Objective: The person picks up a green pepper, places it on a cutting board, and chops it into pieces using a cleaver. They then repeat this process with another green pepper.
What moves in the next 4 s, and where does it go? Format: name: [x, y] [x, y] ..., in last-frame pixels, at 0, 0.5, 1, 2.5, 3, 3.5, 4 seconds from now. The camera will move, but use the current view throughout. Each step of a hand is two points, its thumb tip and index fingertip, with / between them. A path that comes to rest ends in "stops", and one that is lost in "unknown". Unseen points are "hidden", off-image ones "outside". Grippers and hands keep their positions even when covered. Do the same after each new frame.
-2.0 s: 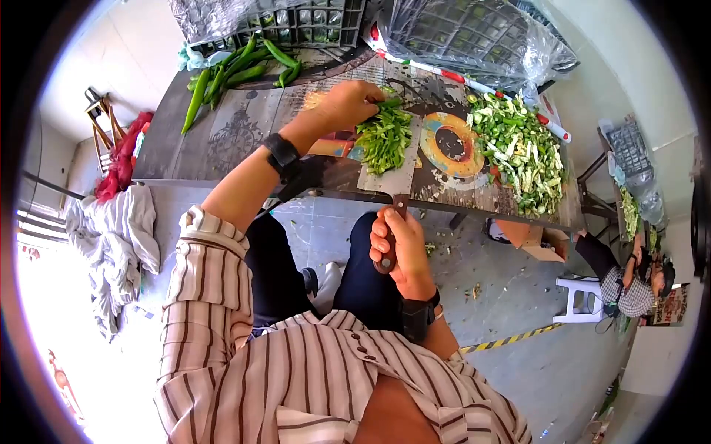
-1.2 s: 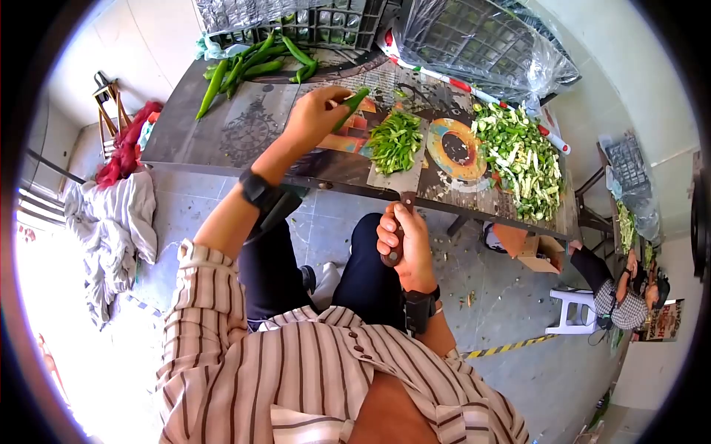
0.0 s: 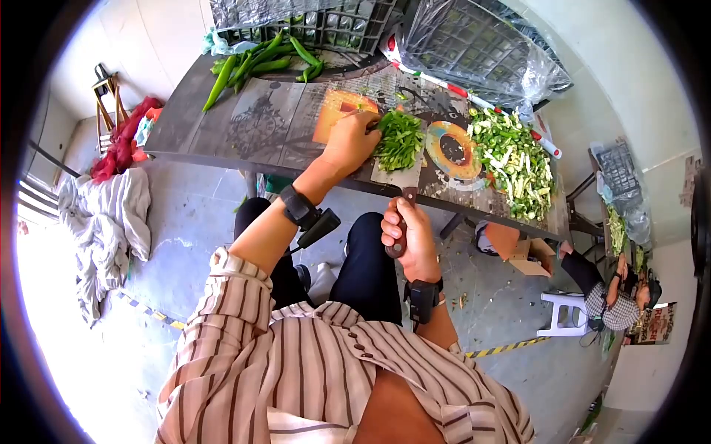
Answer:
steel cleaver with reddish-brown handle: [398, 172] [407, 167] [498, 143] [436, 137] [478, 166] [466, 248] [484, 218]
small heap of sliced green pepper: [399, 140] [408, 138] [499, 114] hidden hidden hidden hidden
green pepper: [373, 124] [316, 124] [320, 126] stops
left hand: [376, 131]/[375, 115] [313, 134]/[313, 120] [311, 137]/[314, 123] [316, 137]/[318, 124] stops
right hand: [401, 199]/[395, 207] [412, 196]/[403, 202] [509, 174]/[500, 180] [435, 176]/[435, 181] [465, 225]/[478, 218] [443, 293]/[453, 288] [452, 260]/[463, 257]

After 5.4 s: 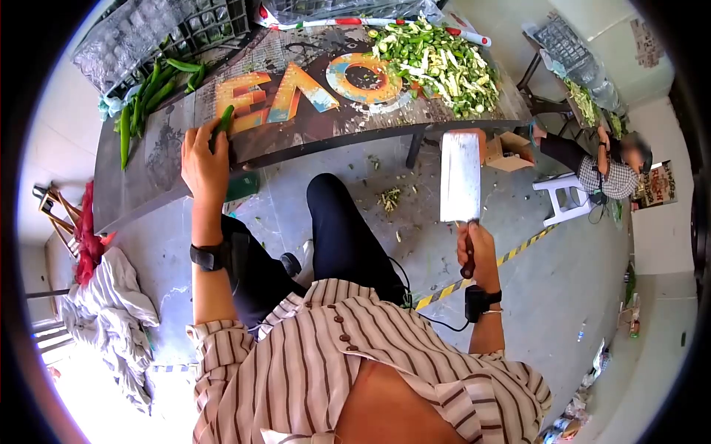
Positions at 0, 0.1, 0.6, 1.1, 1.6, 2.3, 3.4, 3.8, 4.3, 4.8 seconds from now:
steel cleaver with reddish-brown handle: [461, 180] [462, 159] [354, 128] [432, 104] [398, 95] [394, 103] [400, 114] [410, 108] [373, 98] [351, 95]
green pepper: [223, 122] [224, 123] [223, 121] [223, 122] [223, 124] [227, 128] [284, 125] [326, 120] stops
left hand: [219, 133]/[216, 120] [220, 132]/[216, 119] [219, 133]/[215, 120] [220, 132]/[216, 121] [219, 132]/[215, 120] [226, 136]/[215, 124] [295, 117]/[282, 111] [329, 119]/[320, 107] [324, 128]/[319, 120] [323, 130]/[319, 120]
right hand: [469, 224]/[459, 232] [468, 217]/[458, 212] [399, 184]/[401, 157] [449, 165]/[456, 142] [423, 149]/[427, 129] [415, 169]/[424, 147] [386, 174]/[386, 181] [404, 158]/[394, 164] [388, 139]/[388, 156] [371, 142]/[371, 151]

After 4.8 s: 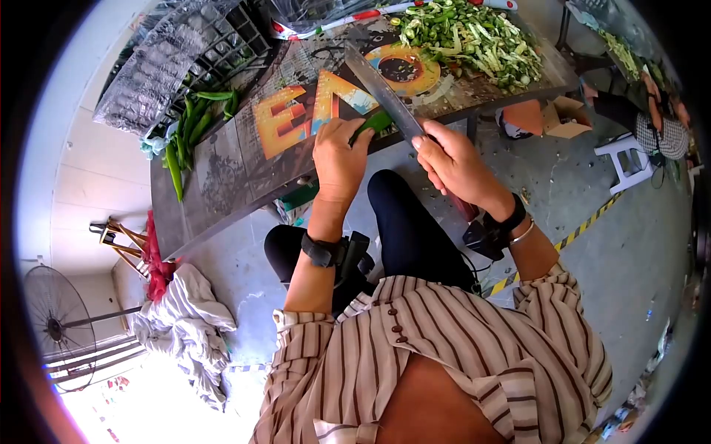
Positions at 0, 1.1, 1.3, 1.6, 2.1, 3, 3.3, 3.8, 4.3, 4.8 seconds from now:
steel cleaver with reddish-brown handle: [384, 95] [355, 92] [356, 96] [349, 87] [431, 38] [438, 86] [390, 128] [379, 136] [369, 140] [367, 141]
green pepper: [373, 124] [367, 113] [367, 116] [370, 115] [299, 129] [325, 134] stops
left hand: [368, 133]/[362, 123] [364, 125]/[357, 116] [368, 128]/[360, 121] [367, 127]/[360, 123] [304, 138]/[294, 125] [320, 145]/[317, 128] stops
right hand: [415, 141]/[419, 150] [379, 105]/[393, 116] [385, 105]/[400, 117] [366, 95]/[380, 105] [447, 57]/[448, 71] [469, 120]/[474, 134] [427, 151]/[428, 164] [413, 158]/[414, 172] [402, 166]/[405, 181] [399, 165]/[403, 181]

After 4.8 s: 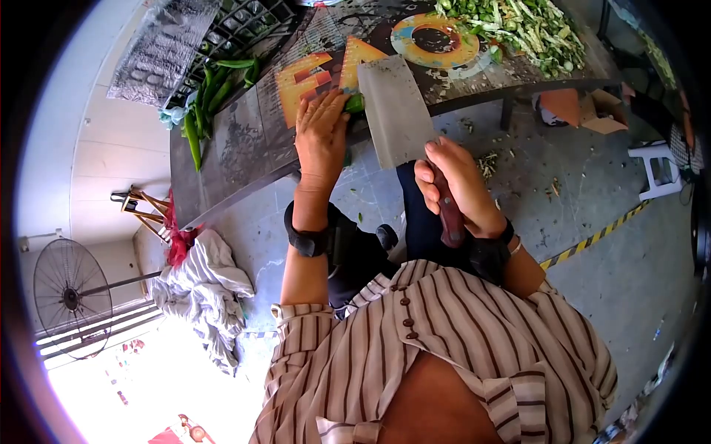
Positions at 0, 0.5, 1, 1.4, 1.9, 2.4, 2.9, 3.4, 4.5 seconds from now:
steel cleaver with reddish-brown handle: [397, 113] [395, 114] [389, 110] [386, 109] [388, 111] [383, 113] [379, 110] [362, 121] [345, 121]
green pepper: [352, 103] [352, 105] [352, 103] [352, 101] [340, 109] [339, 112] [338, 111] [338, 111] [332, 110]
left hand: [344, 114]/[344, 96] [344, 115]/[346, 96] [344, 114]/[345, 96] [344, 115]/[345, 95] [318, 125]/[317, 109] [314, 126]/[313, 113] unknown
right hand: [430, 143]/[434, 160] [425, 144]/[428, 161] [420, 142]/[423, 158] [417, 142]/[421, 159] [418, 145]/[419, 159] [414, 150]/[417, 163] [409, 148]/[413, 163] [391, 158]/[400, 171] [377, 149]/[382, 162]

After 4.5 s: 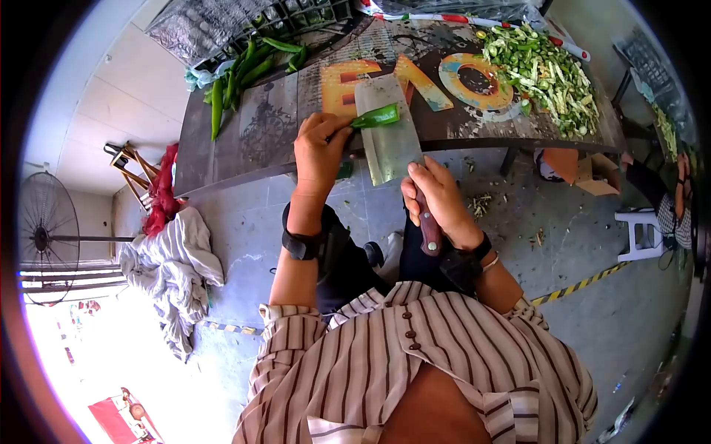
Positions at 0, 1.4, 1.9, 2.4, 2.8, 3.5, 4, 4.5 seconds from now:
steel cleaver with reddish-brown handle: [389, 131] [457, 133] [458, 137] [457, 135] [453, 132] stops
green pepper: [374, 118] [385, 111] [392, 106] [394, 119] [398, 122] [390, 121] [367, 105] [387, 120]
left hand: [346, 132]/[347, 121] [365, 130]/[359, 127] [366, 123]/[392, 112] [385, 128]/[387, 112] [391, 130]/[391, 115] [375, 126]/[381, 100] [370, 122]/[376, 103] [369, 125]/[371, 106]
right hand: [412, 165]/[412, 178] [482, 168]/[481, 182] [479, 171]/[477, 186] [478, 170]/[476, 185] [477, 166]/[474, 181] stops

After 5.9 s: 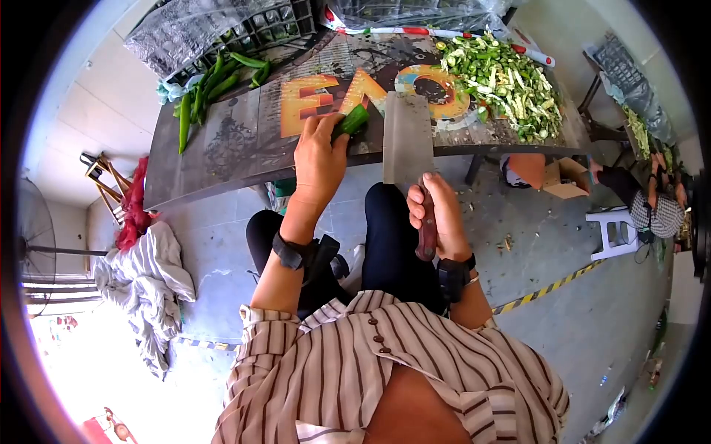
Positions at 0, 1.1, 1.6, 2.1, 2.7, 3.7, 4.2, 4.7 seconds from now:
steel cleaver with reddish-brown handle: [408, 140] [388, 144] [385, 143] [420, 136] [420, 138] [414, 140] [414, 139] [410, 115]
green pepper: [351, 122] [321, 111] [318, 112] [353, 118] [331, 128] [331, 135] [348, 117] [346, 132]
left hand: [344, 136]/[340, 117] [324, 125]/[316, 114] [317, 129]/[311, 113] [339, 125]/[339, 107] [317, 141]/[320, 123] [319, 141]/[321, 126] [332, 122]/[338, 111] [334, 145]/[337, 128]
right hand: [428, 175]/[425, 186] [408, 180]/[410, 195] [407, 180]/[406, 194] [438, 174]/[436, 187] [439, 173]/[436, 186] [436, 175]/[435, 191] [437, 175]/[435, 191] [440, 154]/[439, 164]

